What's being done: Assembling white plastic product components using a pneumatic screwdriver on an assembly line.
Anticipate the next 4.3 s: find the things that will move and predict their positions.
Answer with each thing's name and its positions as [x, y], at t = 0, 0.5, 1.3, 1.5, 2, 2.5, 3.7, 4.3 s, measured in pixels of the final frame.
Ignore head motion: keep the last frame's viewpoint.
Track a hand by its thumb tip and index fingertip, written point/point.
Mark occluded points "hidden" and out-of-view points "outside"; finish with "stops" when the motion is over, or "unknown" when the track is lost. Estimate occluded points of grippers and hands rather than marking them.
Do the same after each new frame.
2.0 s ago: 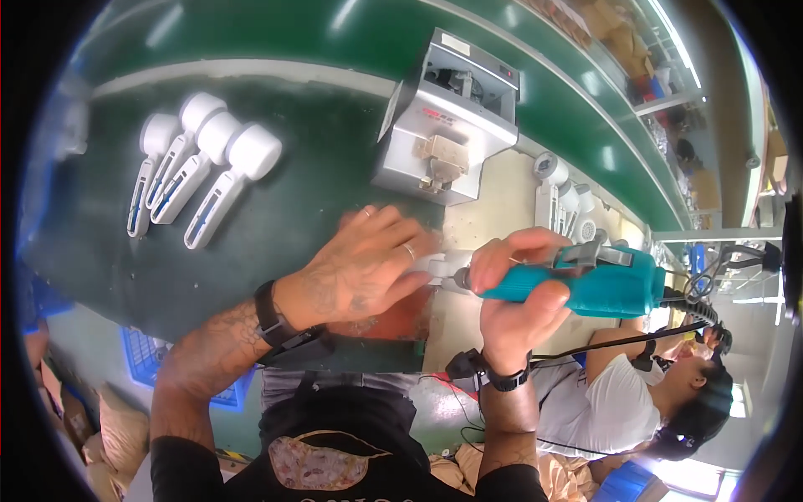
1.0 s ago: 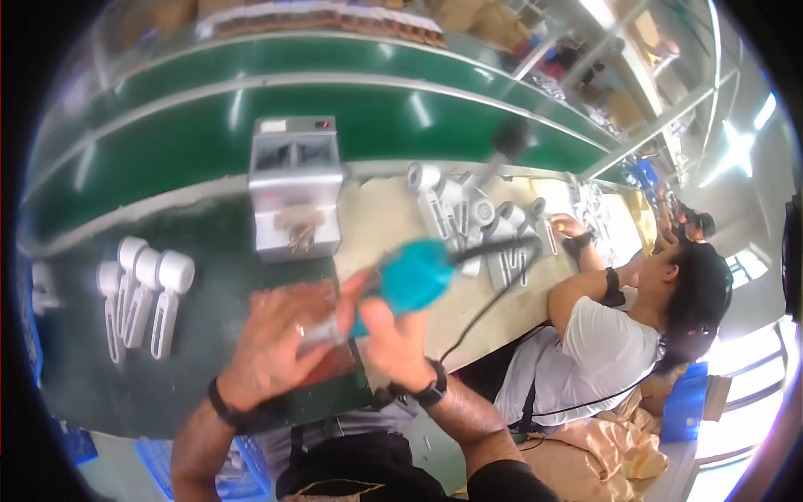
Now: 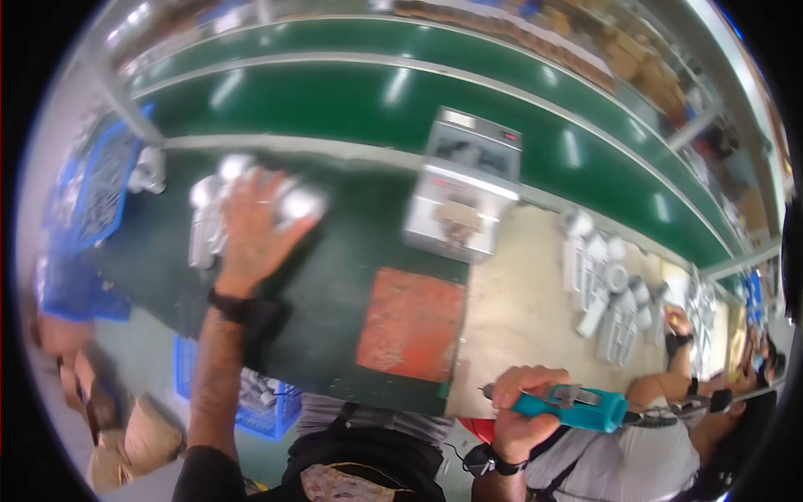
teal electric screwdriver: [565, 405] [574, 407] [563, 383] [559, 376] [552, 223] [507, 199] [530, 263] [512, 213]
white handheld fan: [228, 186] [210, 196] stops
white handheld fan: [575, 247] [575, 247] [500, 329] [457, 324] [447, 316] [436, 311] stops
left hand: [306, 222]/[281, 179] [578, 275]/[559, 259] [489, 341]/[490, 322] [445, 337]/[458, 310] [442, 330]/[448, 299] [438, 330]/[446, 295] [440, 330]/[447, 298] [434, 325]/[446, 297]
right hand: [551, 428]/[529, 379] [555, 432]/[538, 382] [540, 392]/[529, 353] [540, 388]/[526, 344] [538, 212]/[508, 197] [484, 198]/[472, 195] [506, 267]/[494, 251] [492, 206]/[475, 203]

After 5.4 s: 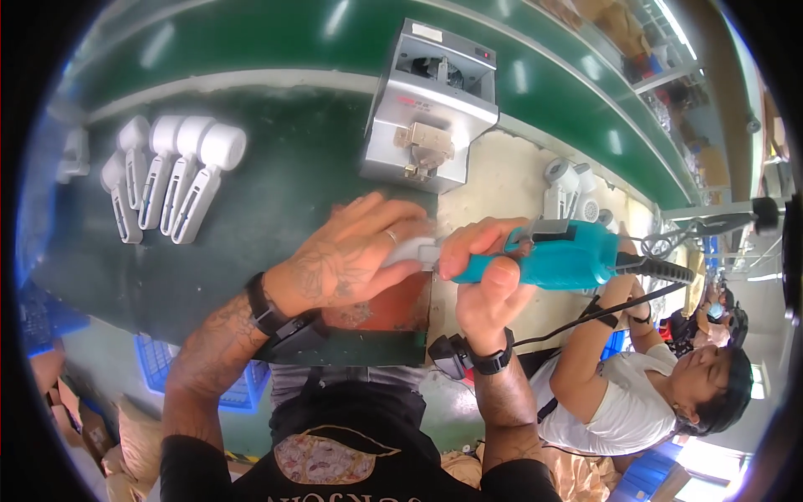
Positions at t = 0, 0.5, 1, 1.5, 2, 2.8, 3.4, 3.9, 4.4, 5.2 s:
teal electric screwdriver: [540, 260] [576, 353] [571, 355] [559, 372] [555, 372] [559, 368] [592, 313] [525, 116] [550, 197] [534, 220]
white handheld fan: [420, 252] [275, 226] [242, 193] [235, 191] stops
white handheld fan: hidden hidden hidden [546, 172] [518, 160] [547, 180] [437, 272] [410, 257] [420, 254] [420, 253]
left hand: [404, 265]/[422, 228] [267, 255]/[260, 226] [231, 218]/[220, 195] [531, 215]/[529, 182] [492, 177]/[499, 149] [513, 180]/[506, 179] [418, 276]/[428, 246] [415, 273]/[425, 236] stops
right hand: [501, 268]/[475, 238] [596, 384]/[546, 329] [559, 383]/[524, 324] [526, 371]/[523, 342] [502, 373]/[522, 344] [538, 386]/[516, 334] [583, 329]/[540, 270] [496, 104]/[468, 92] [520, 193]/[478, 161] [501, 227]/[477, 207]

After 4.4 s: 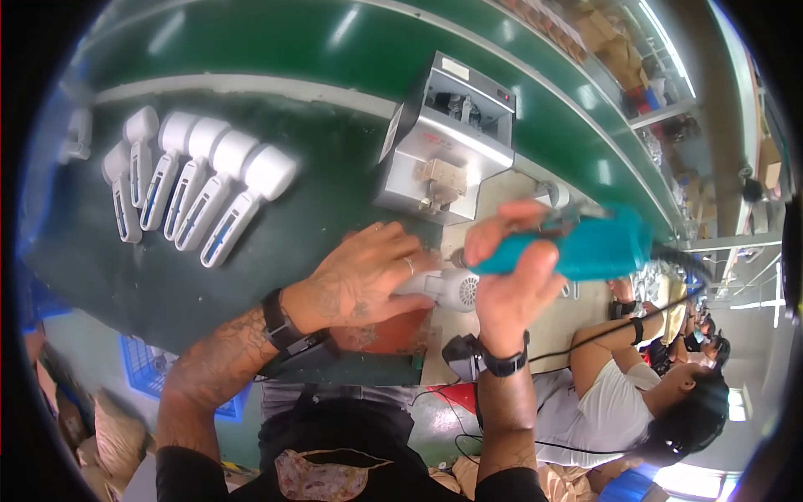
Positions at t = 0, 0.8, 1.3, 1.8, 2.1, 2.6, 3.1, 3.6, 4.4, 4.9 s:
teal electric screwdriver: [562, 248] [544, 266] [557, 184] [565, 250] [558, 305] [541, 300] [563, 373] [559, 379] [560, 408] [554, 398]
white handheld fan: [248, 202] [248, 202] [248, 202] [248, 202] [248, 202] [248, 202] [248, 202] [239, 198] [209, 181] [209, 181]
white handheld fan: [433, 286] [430, 287] [430, 285] [429, 286] [435, 285] [425, 283] [415, 342] [274, 200] [236, 195] [236, 195]
white handheld fan: [522, 213] [522, 213] [522, 213] [522, 213] [522, 213] [522, 213] [522, 213] [522, 213] [517, 204] [506, 204]
left hand: [421, 301]/[432, 266] [421, 301]/[430, 268] [417, 300]/[428, 268] [416, 299]/[428, 267] [416, 297]/[432, 268] [411, 294]/[431, 265] [386, 345]/[410, 326] [304, 233]/[319, 185] [522, 239]/[527, 212] [516, 221]/[507, 203]
right hand: [541, 247]/[498, 206] [518, 272]/[490, 248] [537, 176]/[501, 149] [551, 246]/[508, 207] [550, 321]/[505, 261] [517, 307]/[486, 278] [591, 389]/[541, 345] [566, 404]/[525, 352] [540, 422]/[523, 378] [518, 391]/[522, 372]

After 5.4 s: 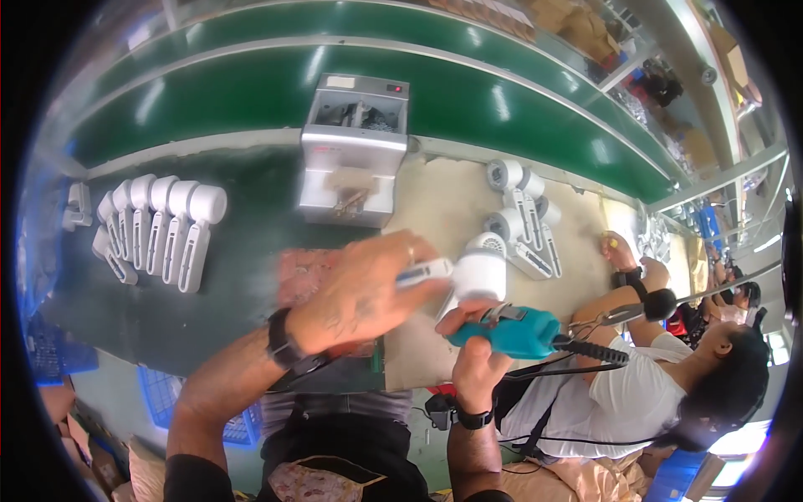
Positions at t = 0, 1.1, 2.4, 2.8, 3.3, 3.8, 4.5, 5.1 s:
teal electric screwdriver: [506, 334] [393, 126] [433, 245] [407, 137] [433, 220] [438, 278] [443, 288] [541, 390]
white handheld fan: [445, 270] [354, 291] [371, 290] [358, 290] [370, 291] [370, 289] [362, 308] [219, 238]
left hand: [433, 280]/[427, 262] [359, 304]/[363, 271] [359, 304]/[363, 273] [356, 305]/[361, 272] [356, 302]/[366, 270] [356, 301]/[366, 271] [350, 312]/[360, 287] [329, 276]/[326, 241]
right hand: [479, 349]/[467, 304] [362, 119]/[360, 129] [389, 251]/[393, 237] [368, 125]/[368, 128] [404, 223]/[393, 193] [412, 293]/[404, 253] [414, 317]/[398, 284] [535, 420]/[498, 363]

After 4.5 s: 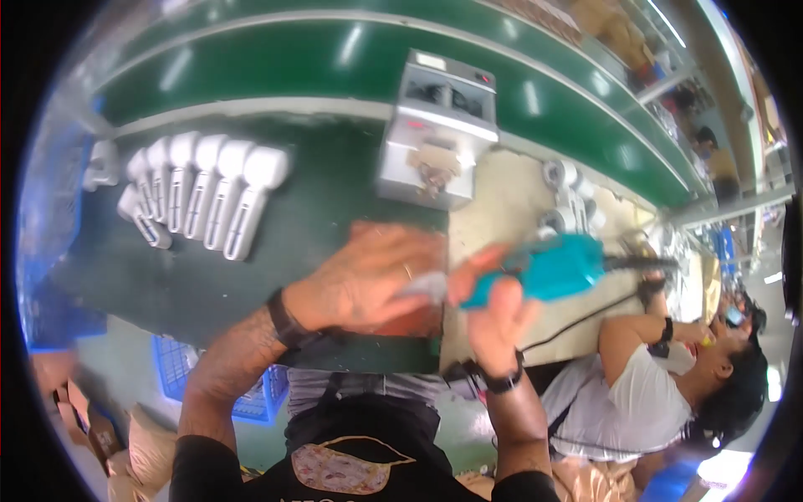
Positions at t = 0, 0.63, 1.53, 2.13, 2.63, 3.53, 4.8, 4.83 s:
teal electric screwdriver: [537, 274] [597, 374] [569, 349] [589, 295] [503, 128] [537, 238] [516, 154] [530, 170]
white handheld fan: [429, 287] [274, 203] stops
white handheld fan: [535, 249] [535, 249] [473, 278] [442, 278] [420, 274] [432, 272] stops
left hand: [416, 291]/[432, 266] [403, 253]/[405, 217] [458, 300]/[465, 274] [430, 283]/[425, 258] [432, 292]/[436, 252] [430, 294]/[433, 254] [420, 283]/[431, 252] [421, 281]/[433, 252]
right hand: [517, 299]/[485, 266] [594, 400]/[559, 348] [551, 366]/[530, 316] [579, 305]/[527, 245] [473, 115]/[456, 114] [510, 244]/[486, 216] [496, 145]/[472, 140] [514, 164]/[483, 152]

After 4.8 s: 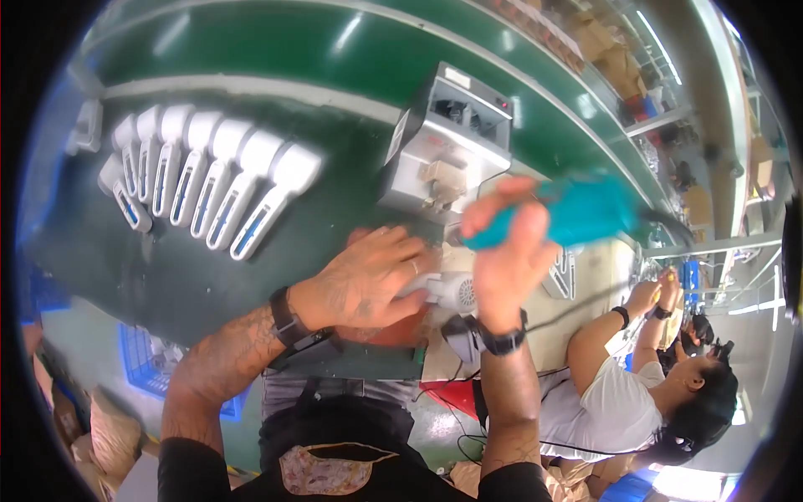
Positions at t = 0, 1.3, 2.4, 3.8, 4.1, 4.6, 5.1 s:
teal electric screwdriver: [555, 216] [568, 361] [554, 376] [540, 376] [549, 373] [551, 390] [539, 379]
white handheld fan: [122, 193] [122, 193] [122, 193] [122, 193] [115, 197] [127, 220] [127, 220]
white handheld fan: [128, 153] [128, 153] [128, 153] [128, 153] [113, 158] [113, 169] [113, 169]
white handheld fan: [149, 148] [149, 148] [149, 148] [149, 148] [131, 144] stops
white handheld fan: [171, 154] [171, 154] [171, 154] [171, 154] [150, 138] [154, 132] [154, 132]
white handheld fan: [197, 163] [197, 163] [197, 163] [197, 163] [170, 135] [173, 125] [173, 125]
white handheld fan: [220, 173] [220, 173] [220, 173] [220, 173] [187, 131] [191, 125] [191, 125]
white handheld fan: [245, 184] [245, 184] [245, 184] [213, 175] [211, 170] [207, 160] [207, 160]
white handheld fan: [277, 198] [277, 198] [277, 198] [242, 195] [239, 187] [234, 168] [234, 168]
white handheld fan: [437, 287] [434, 343] [326, 232] [282, 199] [256, 163] [261, 183] [261, 183]
left hand: [422, 295]/[436, 268] [406, 346]/[420, 329] [311, 253]/[304, 226] [318, 198]/[314, 152] [274, 159]/[265, 117] [545, 295]/[549, 265] [530, 277]/[537, 251]
right hand: [546, 210]/[510, 188] [582, 377]/[528, 334] [549, 401]/[516, 347] [532, 390]/[511, 338] [528, 378]/[511, 344] [536, 409]/[517, 360] [503, 378]/[516, 353]

